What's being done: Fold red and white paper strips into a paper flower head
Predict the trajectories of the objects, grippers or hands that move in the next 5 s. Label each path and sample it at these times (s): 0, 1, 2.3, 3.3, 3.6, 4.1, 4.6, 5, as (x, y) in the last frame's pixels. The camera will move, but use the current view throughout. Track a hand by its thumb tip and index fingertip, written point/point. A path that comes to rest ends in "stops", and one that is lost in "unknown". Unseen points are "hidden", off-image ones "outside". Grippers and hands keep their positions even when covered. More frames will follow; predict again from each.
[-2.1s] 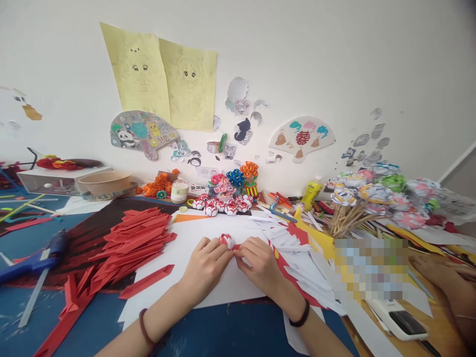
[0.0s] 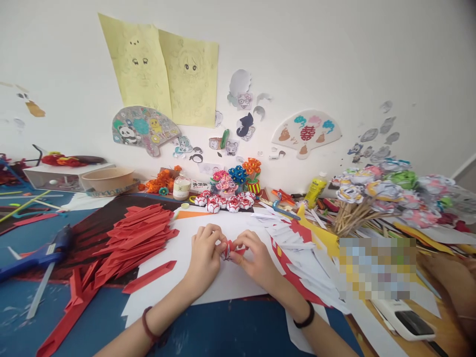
red and white paper flower head: (228, 250) (238, 247) (241, 248) (232, 246) (231, 248) (235, 250) (234, 244) (233, 253)
left hand: (221, 241)/(226, 246) (230, 241)/(231, 249) (242, 258)/(243, 250) (234, 247)/(237, 241) (235, 248)/(234, 244) (234, 247)/(237, 246) (231, 245)/(234, 247) (226, 254)/(232, 263)
right hand: (230, 251)/(233, 252) (249, 231)/(230, 235) (241, 236)/(236, 241) (236, 243)/(236, 236) (236, 246)/(231, 246) (241, 247)/(237, 253) (239, 248)/(236, 259) (239, 257)/(236, 268)

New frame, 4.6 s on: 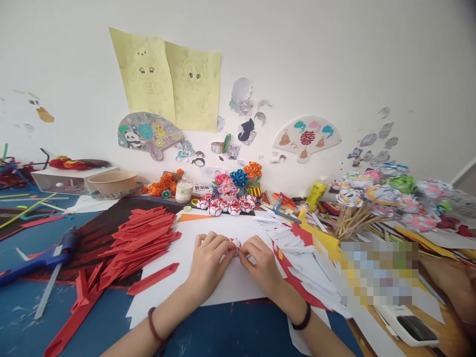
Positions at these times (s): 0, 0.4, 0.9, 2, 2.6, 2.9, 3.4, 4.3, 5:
red and white paper flower head: (237, 247) (235, 255) (239, 254) (238, 261) (230, 282) (238, 254) (238, 249) (240, 248) (240, 257)
left hand: (233, 248)/(236, 250) (229, 257)/(234, 265) (234, 252)/(235, 258) (239, 251)/(234, 254) (238, 254)/(235, 259) (233, 243)/(230, 249) (233, 247)/(234, 244) (231, 259)/(240, 260) (233, 249)/(233, 252)
right hand: (241, 250)/(238, 261) (241, 259)/(238, 270) (247, 237)/(238, 242) (242, 252)/(227, 243) (233, 282)/(224, 276) (239, 249)/(236, 243) (240, 252)/(243, 240) (238, 252)/(237, 239) (243, 250)/(247, 240)

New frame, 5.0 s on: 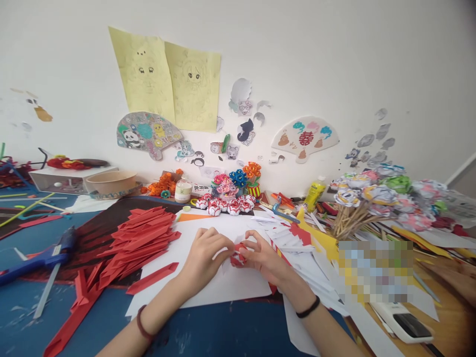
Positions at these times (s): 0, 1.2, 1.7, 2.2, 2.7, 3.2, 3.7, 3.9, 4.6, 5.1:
red and white paper flower head: (239, 256) (239, 253) (239, 248) (237, 247) (238, 247) (243, 249) (242, 251) (242, 249) (243, 249) (246, 263)
left hand: (232, 248)/(232, 252) (229, 250)/(228, 258) (238, 254)/(232, 253) (236, 252)/(231, 246) (236, 251)/(234, 244) (236, 253)/(238, 251) (232, 245)/(236, 248) (230, 246)/(235, 250) (233, 251)/(239, 250) (234, 261)/(247, 263)
right hand: (242, 249)/(246, 240) (235, 255)/(238, 245) (237, 249)/(241, 237) (243, 241)/(235, 236) (241, 246)/(238, 235) (239, 248)/(240, 241) (238, 250)/(239, 241) (238, 251)/(239, 240) (240, 247)/(241, 245) (238, 269)/(232, 259)

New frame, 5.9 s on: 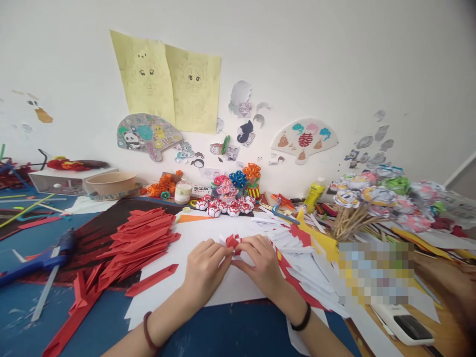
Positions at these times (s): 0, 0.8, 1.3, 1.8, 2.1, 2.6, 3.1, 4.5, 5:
red and white paper flower head: (233, 244) (231, 247) (233, 247) (234, 251) (233, 256) (231, 256) (234, 251) (234, 265) (234, 258)
left hand: (230, 251)/(232, 253) (233, 258)/(233, 264) (229, 253)/(232, 258) (231, 256)/(233, 262) (227, 253)/(230, 259) (231, 248)/(230, 255) (233, 251)/(234, 257) (234, 256)/(229, 262) (238, 267)/(234, 270)
right hand: (235, 256)/(236, 252) (241, 258)/(241, 271) (242, 256)/(238, 264) (243, 258)/(240, 265) (244, 258)/(240, 260) (235, 251)/(238, 254) (240, 244)/(239, 255) (234, 263)/(226, 255) (235, 256)/(229, 248)

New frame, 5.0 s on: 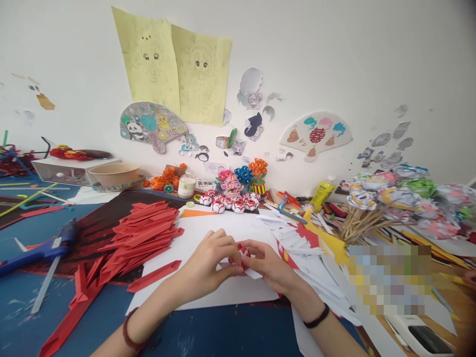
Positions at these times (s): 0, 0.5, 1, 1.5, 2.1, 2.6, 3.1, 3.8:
red and white paper flower head: (241, 258) (244, 255) (244, 254) (246, 253) (246, 255) (244, 271) (242, 269) (245, 261)
left hand: (245, 269)/(241, 271) (245, 267)/(244, 267) (245, 267)/(246, 267) (246, 267)/(242, 266) (241, 253)/(235, 253) (244, 271)/(238, 273) (245, 265)/(238, 270) (246, 266)/(238, 268)
right hand: (242, 257)/(235, 247) (245, 254)/(239, 246) (247, 255)/(238, 246) (243, 259)/(240, 245) (244, 257)/(240, 246) (245, 278)/(237, 263) (244, 278)/(234, 265) (242, 268)/(238, 257)

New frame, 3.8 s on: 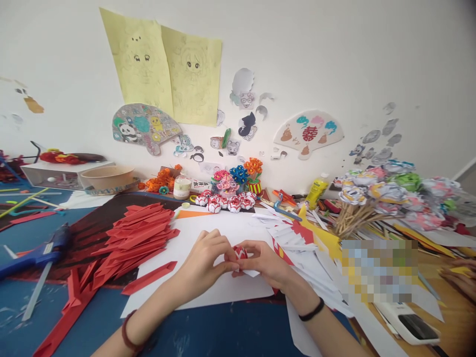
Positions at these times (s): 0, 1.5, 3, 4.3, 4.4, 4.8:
red and white paper flower head: (239, 259) (235, 266) (234, 267) (228, 246) (231, 246) (239, 244)
left hand: (240, 264)/(233, 266) (240, 262)/(230, 262) (237, 256)/(231, 262) (223, 251)/(233, 249) (224, 253)/(233, 250) (235, 266)/(243, 266)
right hand: (236, 265)/(233, 255) (236, 282)/(227, 262) (234, 283)/(225, 268) (241, 252)/(240, 225) (239, 252)/(237, 231) (236, 257)/(236, 229)

